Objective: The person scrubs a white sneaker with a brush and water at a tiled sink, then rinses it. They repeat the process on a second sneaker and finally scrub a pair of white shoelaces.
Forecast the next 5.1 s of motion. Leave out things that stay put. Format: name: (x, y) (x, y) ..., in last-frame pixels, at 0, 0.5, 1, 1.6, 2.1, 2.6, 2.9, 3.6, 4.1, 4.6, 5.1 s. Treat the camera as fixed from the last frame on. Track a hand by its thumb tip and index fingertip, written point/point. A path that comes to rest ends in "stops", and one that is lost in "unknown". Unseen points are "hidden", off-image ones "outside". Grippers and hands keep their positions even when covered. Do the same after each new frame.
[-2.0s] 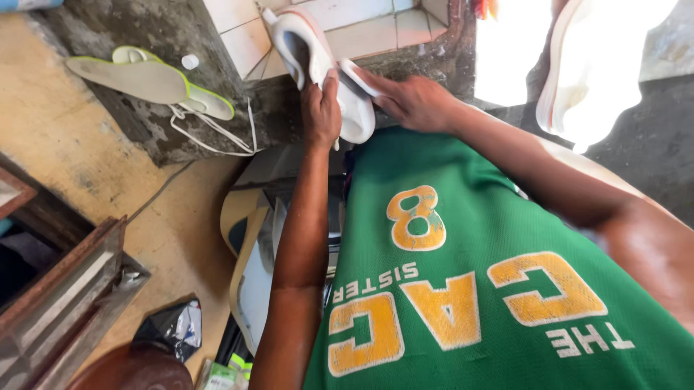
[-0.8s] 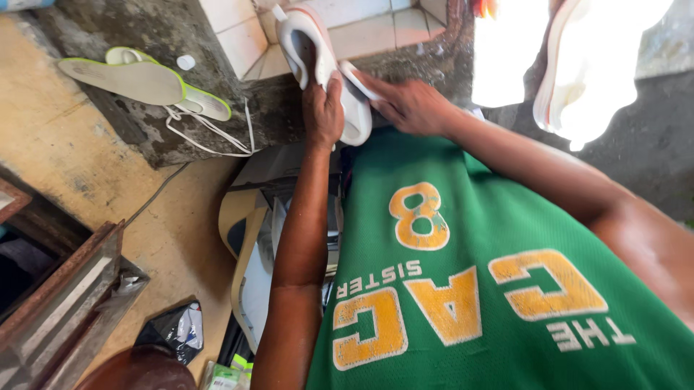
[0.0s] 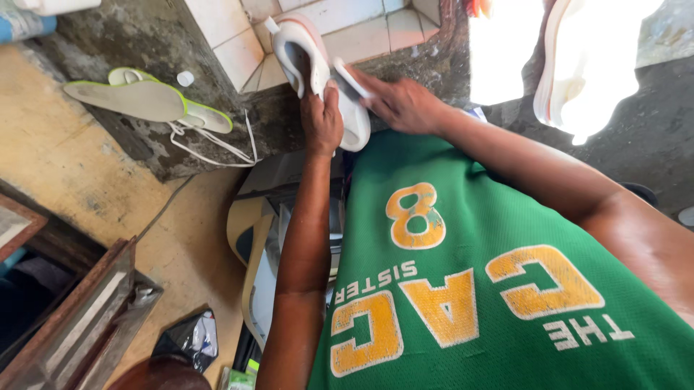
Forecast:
white sneaker with pinkish sole: (323, 80) (322, 80) (322, 78) (325, 79) (289, 89) (301, 73) (310, 65) (278, 65) (276, 71) (277, 70) (288, 81)
white scrub brush with grey handle: (352, 82) (366, 93) (352, 79) (346, 72) (382, 37) (353, 11) outside hidden hidden hidden (356, 2)
left hand: (330, 83)/(324, 63) (330, 82)/(318, 57) (330, 80)/(331, 67) (334, 81)/(337, 76) (277, 99)/(284, 89) (287, 92)/(295, 73) (318, 107)/(299, 65) (275, 85)/(250, 30) (240, 97)/(255, 50) (246, 56)/(258, 36) (275, 63)/(271, 80)
right hand: (372, 108)/(356, 68) (372, 112)/(352, 75) (373, 107)/(355, 66) (360, 98)/(343, 56) (396, 62)/(385, 15) outside (328, 2)/outside (320, 17)/outside (316, 23)/outside (314, 28)/(316, 3) (360, 17)/outside

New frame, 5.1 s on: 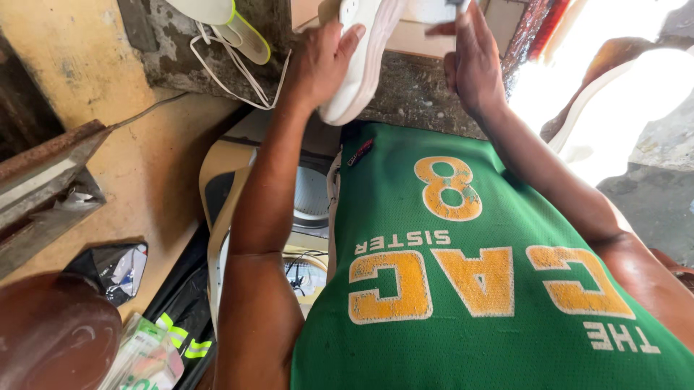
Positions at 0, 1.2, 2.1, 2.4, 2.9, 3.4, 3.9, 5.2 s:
white sneaker with pinkish sole: (360, 49) (381, 71) (378, 66) (379, 70) (382, 68) stops
white scrub brush with grey handle: (462, 9) (423, 75) (427, 103) (427, 98) (425, 96) (429, 114) (459, 87) (437, 99)
left hand: (361, 26)/(342, 41) (389, 66)/(384, 71) (390, 76)/(377, 88) (389, 78)/(378, 85) (390, 75)/(380, 82) (389, 74)/(378, 83) (391, 77)/(380, 88) (392, 77)/(384, 81)
right hand: (465, 22)/outside (418, 112)/(423, 74) (412, 121)/(418, 82) (410, 118)/(419, 78) (411, 122)/(418, 82) (411, 125)/(417, 83) (432, 110)/(451, 71) (425, 120)/(433, 76)

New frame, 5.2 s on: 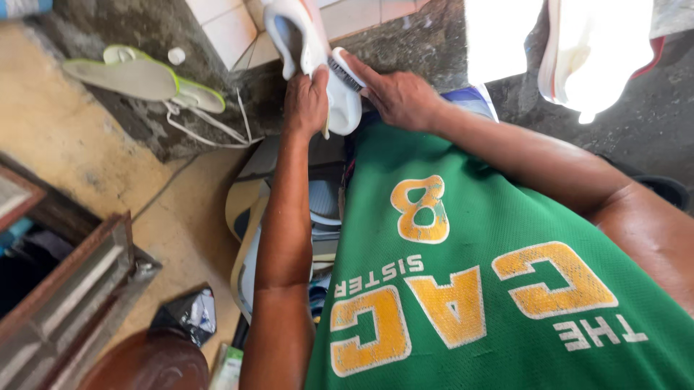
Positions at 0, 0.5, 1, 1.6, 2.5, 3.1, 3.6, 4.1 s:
white sneaker with pinkish sole: (318, 61) (320, 60) (319, 60) (328, 46) outside outside outside outside
white scrub brush with grey handle: (348, 74) (364, 84) (368, 92) (412, 97) (363, 20) (407, 33) stops
left hand: (324, 65)/(327, 71) (325, 65)/(328, 76) (326, 64)/(327, 78) (339, 86)/(342, 63) outside outside outside outside
right hand: (373, 94)/(357, 45) (376, 107)/(354, 69) (389, 112)/(367, 75) (361, 69)/outside (377, 44)/outside unknown

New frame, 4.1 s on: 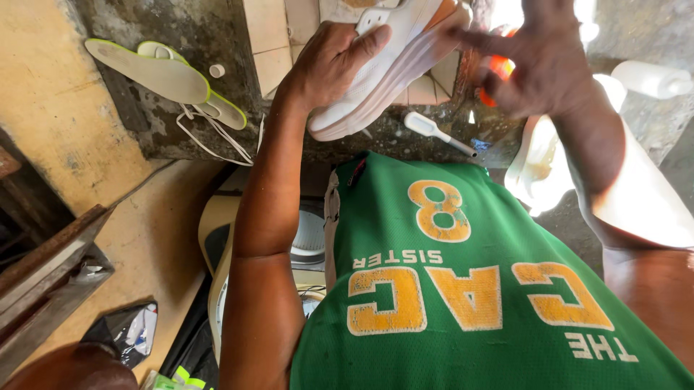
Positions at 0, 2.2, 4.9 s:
white sneaker with pinkish sole: (390, 65) (401, 68) (327, 134)
left hand: (382, 35)/(343, 64) (393, 34)/(361, 68) (331, 139)/(337, 140)
right hand: (486, 67)/(462, 33) (504, 72)/(465, 45) (376, 90)/(377, 55)

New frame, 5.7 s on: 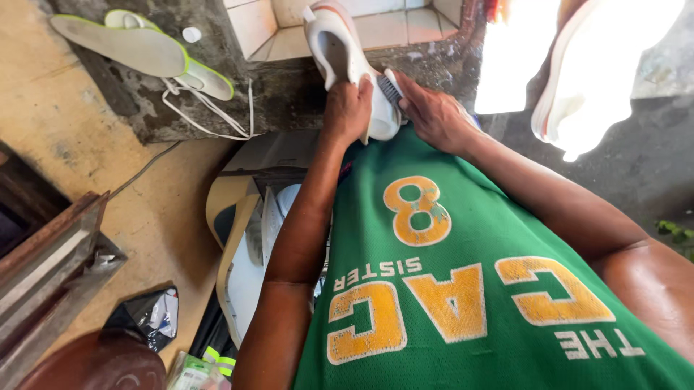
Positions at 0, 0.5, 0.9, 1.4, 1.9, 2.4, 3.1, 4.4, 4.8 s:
white scrub brush with grey handle: (394, 91) (378, 67) (397, 91) (375, 67) (402, 96) (380, 73) (397, 81) (396, 88) (390, 78)
right hand: (393, 90)/(389, 57) (390, 87)/(389, 55) (395, 91)/(389, 62) (392, 75)/(388, 47) (404, 97)/(394, 62) (398, 92)/(387, 55) (403, 96)/(389, 58) (396, 91)/(388, 54) (395, 90)/(389, 58)

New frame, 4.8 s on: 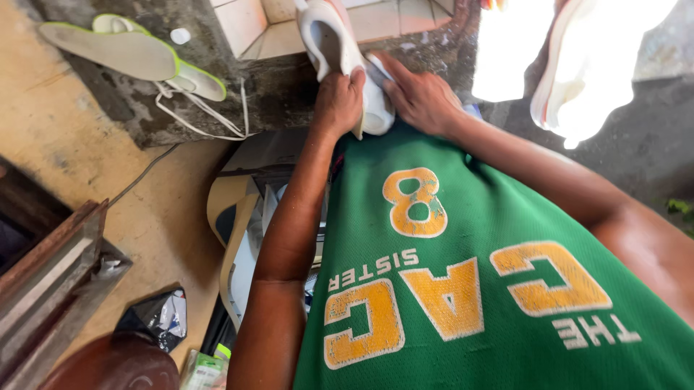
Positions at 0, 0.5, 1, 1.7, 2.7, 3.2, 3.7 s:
white sneaker with pinkish sole: (348, 63) (348, 61) (346, 64) (323, 67) (316, 30) outside outside
white scrub brush with grey handle: (381, 70) (382, 74) (365, 56) (413, 15) (400, 51) (397, 40) (406, 32)
left hand: (361, 69)/(357, 87) (358, 67)/(357, 86) (360, 68)/(358, 89) (299, 89)/(299, 81) (305, 5)/outside unknown
right hand: (387, 83)/(379, 49) (386, 84)/(378, 49) (375, 64)/(372, 29) (407, 13)/(399, 12) outside outside outside

